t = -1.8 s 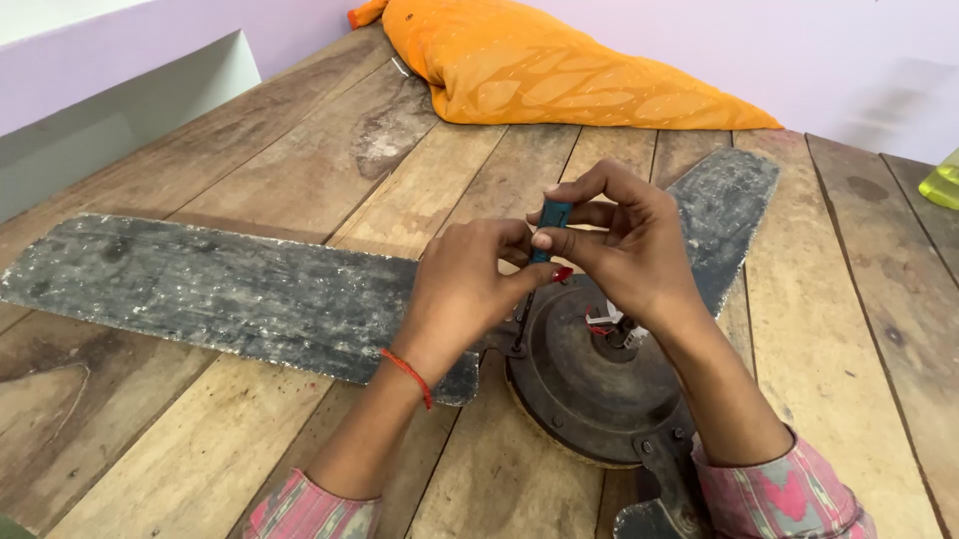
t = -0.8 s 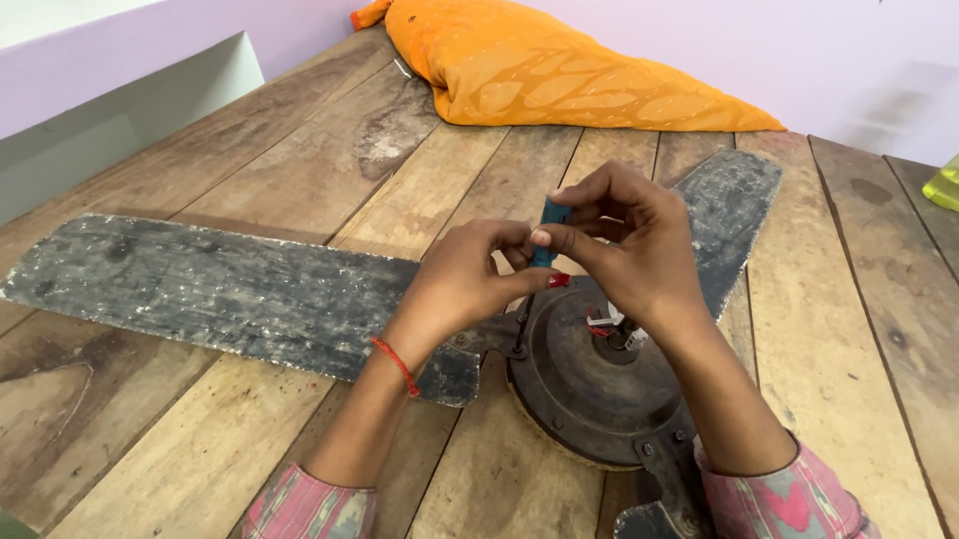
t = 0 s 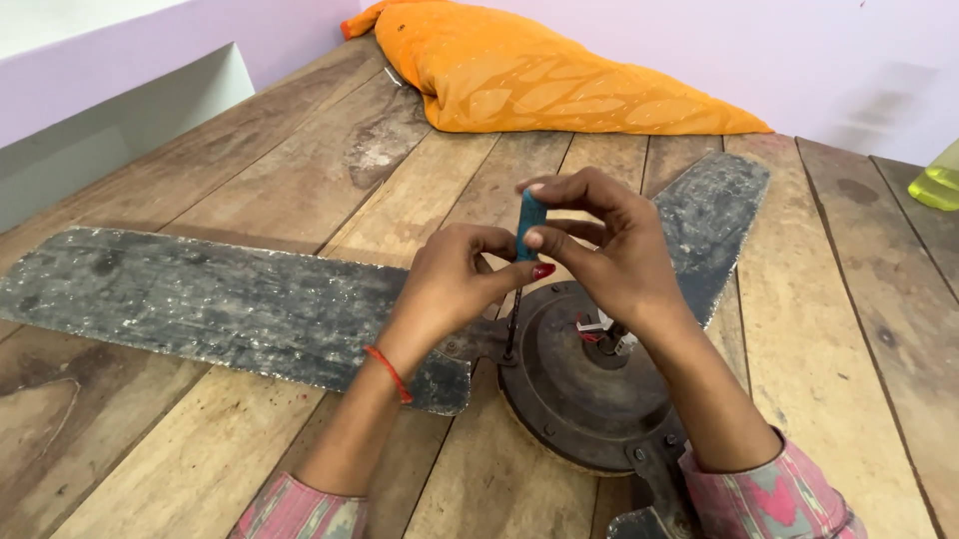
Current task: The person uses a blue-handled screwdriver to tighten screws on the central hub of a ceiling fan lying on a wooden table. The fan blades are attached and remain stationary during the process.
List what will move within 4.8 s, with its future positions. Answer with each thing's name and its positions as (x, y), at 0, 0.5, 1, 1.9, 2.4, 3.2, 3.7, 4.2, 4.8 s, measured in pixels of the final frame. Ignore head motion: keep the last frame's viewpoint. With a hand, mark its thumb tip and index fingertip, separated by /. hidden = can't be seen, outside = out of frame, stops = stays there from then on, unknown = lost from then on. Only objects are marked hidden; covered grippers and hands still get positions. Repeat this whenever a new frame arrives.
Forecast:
blue-handled screwdriver: (524, 253) (536, 242) (537, 244) (536, 244) (535, 242) stops
left hand: (543, 272)/(522, 270) (559, 251)/(538, 259) (564, 257)/(537, 263) (562, 258)/(536, 262) (553, 250)/(530, 266) (546, 250)/(526, 241) (544, 252)/(536, 237) (535, 250)/(527, 238) (543, 251)/(540, 242)
right hand: (528, 232)/(538, 204) (552, 216)/(559, 197) (552, 221)/(556, 200) (551, 222)/(558, 202) (542, 202)/(556, 199) (535, 205)/(559, 190) (538, 217)/(550, 180) (521, 214)/(525, 178) (528, 211)/(527, 183)

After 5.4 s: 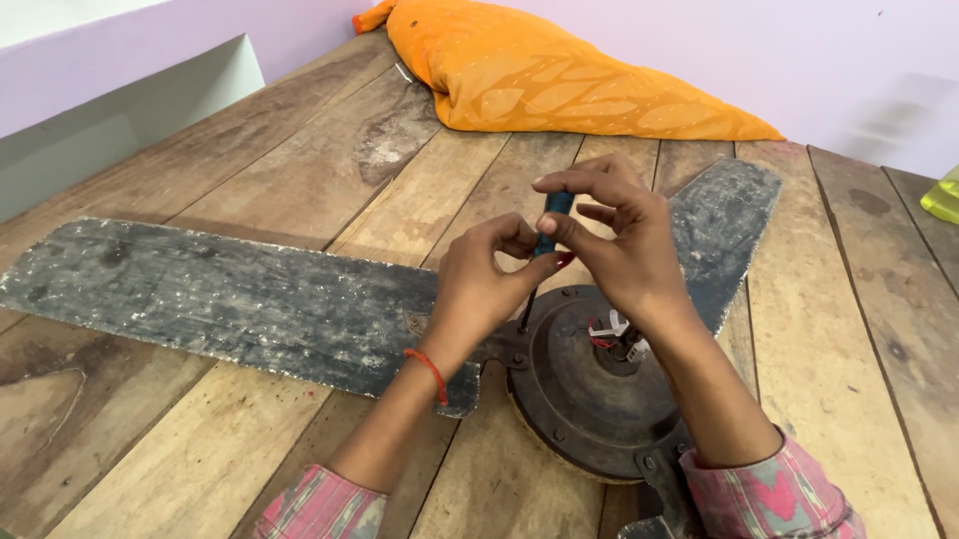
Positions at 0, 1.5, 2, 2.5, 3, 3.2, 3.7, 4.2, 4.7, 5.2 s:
left hand: (563, 260)/(531, 255) (561, 257)/(539, 253) (557, 251)/(558, 243) (561, 258)/(546, 243) (574, 265)/(534, 261) (573, 263)/(541, 251) (571, 264)/(528, 262) (574, 266)/(536, 261) (561, 256)/(558, 244) (560, 259)/(535, 248)
right hand: (537, 223)/(536, 189) (545, 226)/(551, 181) (561, 225)/(551, 185) (554, 217)/(569, 194) (560, 215)/(559, 184) (565, 215)/(557, 186) (568, 211)/(547, 181) (557, 223)/(557, 181) (571, 218)/(554, 185) (560, 222)/(539, 187)

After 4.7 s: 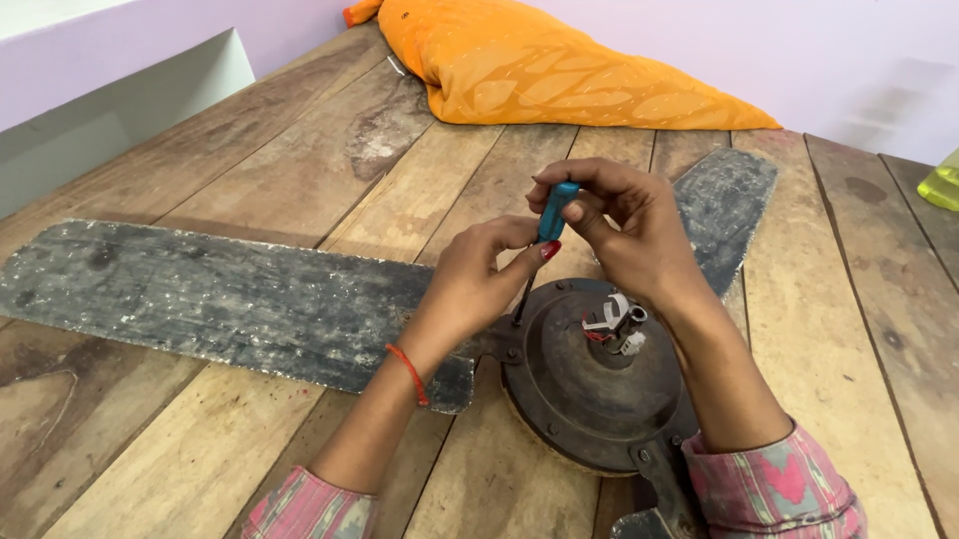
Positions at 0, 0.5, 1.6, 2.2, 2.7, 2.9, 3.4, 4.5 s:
left hand: (552, 250)/(549, 238) (551, 253)/(526, 243) (567, 248)/(533, 240) (551, 245)/(546, 239) (561, 247)/(544, 228) (556, 243)/(551, 221) (552, 247)/(554, 232) (560, 249)/(545, 211)
right hand: (561, 211)/(542, 178) (549, 216)/(527, 181) (557, 205)/(543, 180) (567, 214)/(566, 157) (552, 216)/(549, 178) (543, 218)/(554, 174) (563, 222)/(541, 173) (548, 221)/(555, 178)

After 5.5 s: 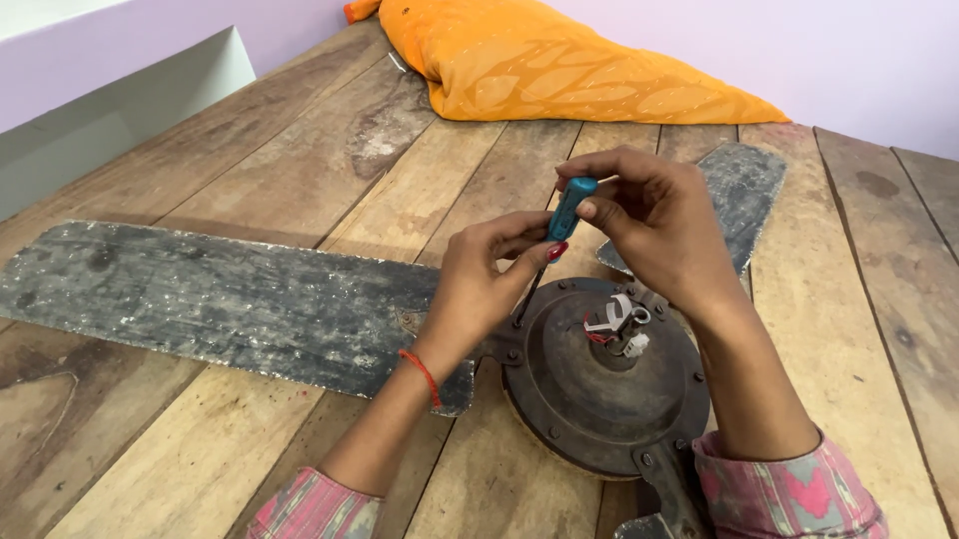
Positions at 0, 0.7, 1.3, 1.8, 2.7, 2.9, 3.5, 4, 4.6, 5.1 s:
blue-handled screwdriver: (557, 232) (547, 238) (551, 236) (544, 240) (541, 248) (535, 248) (539, 235) (543, 236) (535, 244) (543, 249)
left hand: (554, 247)/(554, 219) (556, 247)/(544, 189) (548, 249)/(533, 176) (548, 252)/(557, 216) (553, 255)/(552, 236) (550, 251)/(551, 232) (549, 238)/(542, 233) (549, 252)/(539, 237) (550, 248)/(540, 232) (557, 252)/(557, 234)
right hand: (582, 205)/(564, 170) (552, 210)/(560, 182) (566, 216)/(539, 183) (542, 216)/(559, 180) (542, 216)/(531, 179) (537, 217)/(539, 185) (526, 209)/(557, 169) (561, 193)/(539, 167) (525, 210)/(551, 180) (542, 227)/(526, 192)

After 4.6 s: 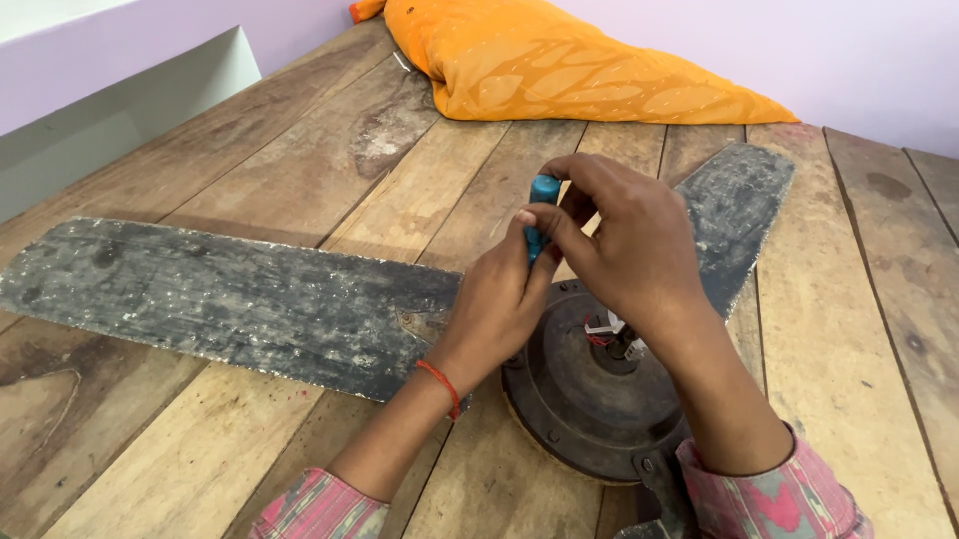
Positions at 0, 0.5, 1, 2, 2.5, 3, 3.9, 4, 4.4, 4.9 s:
left hand: (550, 248)/(540, 231) (557, 252)/(557, 234) (556, 248)/(544, 240) (546, 240)/(552, 221) (557, 260)/(540, 246) (559, 254)/(543, 228) (556, 256)/(554, 244) (556, 256)/(553, 246) (556, 255)/(542, 238) (557, 258)/(557, 244)
right hand: (524, 210)/(551, 179) (541, 226)/(525, 191) (543, 214)/(535, 183) (550, 214)/(511, 177) (566, 218)/(543, 184) (535, 214)/(560, 188) (556, 221)/(544, 184) (554, 216)/(549, 183) (540, 211)/(554, 183) (547, 220)/(532, 157)

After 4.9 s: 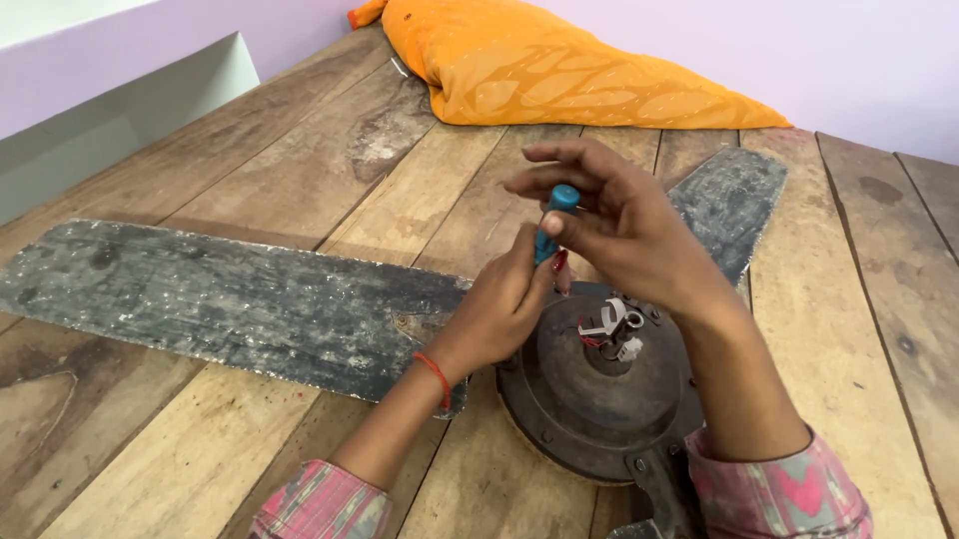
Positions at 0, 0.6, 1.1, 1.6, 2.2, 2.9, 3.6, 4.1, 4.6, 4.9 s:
blue-handled screwdriver: (544, 250) (538, 249) (546, 247) (540, 239) (611, 215) (600, 220) (595, 224) (595, 223) (578, 225) (576, 224)
left hand: (555, 258)/(554, 245) (549, 256)/(556, 230) (553, 261)/(557, 278) (547, 258)/(548, 290) (550, 261)/(556, 244) (553, 262)/(559, 245) (556, 262)/(558, 246) (557, 269)/(556, 248) stops
right hand: (544, 220)/(529, 159) (541, 220)/(529, 206) (546, 187)/(552, 176) (534, 238)/(531, 149) (612, 202)/(629, 123) (600, 210)/(610, 135) (598, 217)/(596, 148) (608, 208)/(597, 155) (580, 206)/(572, 165) (571, 208)/(581, 155)

